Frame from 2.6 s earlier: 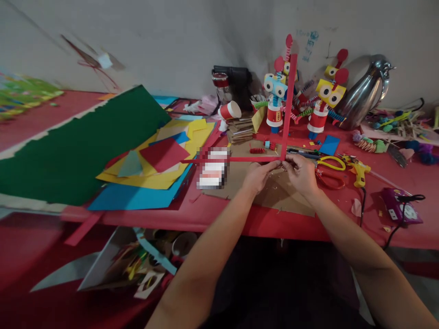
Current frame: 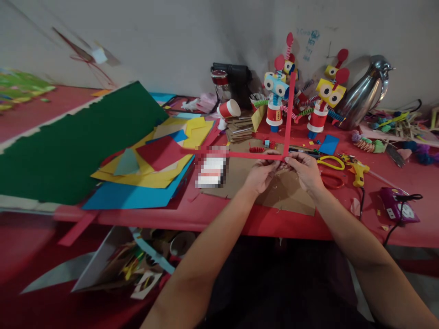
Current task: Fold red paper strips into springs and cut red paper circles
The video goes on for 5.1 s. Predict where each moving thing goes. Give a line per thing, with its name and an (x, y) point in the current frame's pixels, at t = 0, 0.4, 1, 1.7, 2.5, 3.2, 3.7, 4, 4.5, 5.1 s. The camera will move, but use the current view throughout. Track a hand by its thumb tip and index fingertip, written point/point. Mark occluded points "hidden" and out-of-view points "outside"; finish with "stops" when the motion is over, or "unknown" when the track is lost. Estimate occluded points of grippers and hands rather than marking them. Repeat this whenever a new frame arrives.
joined red paper strips: (285, 156) (285, 157) (284, 158) (282, 158) (280, 159) (279, 163) (278, 164) (277, 164) (280, 158) (284, 159)
right hand: (284, 157)/(286, 160) (286, 156)/(287, 158) (283, 159)/(286, 160) (282, 159)/(280, 156) (280, 160)/(281, 161) (277, 164)/(278, 159) (280, 166)/(278, 164) (282, 167)/(277, 167) (282, 161)/(280, 162) (281, 158)/(284, 162)

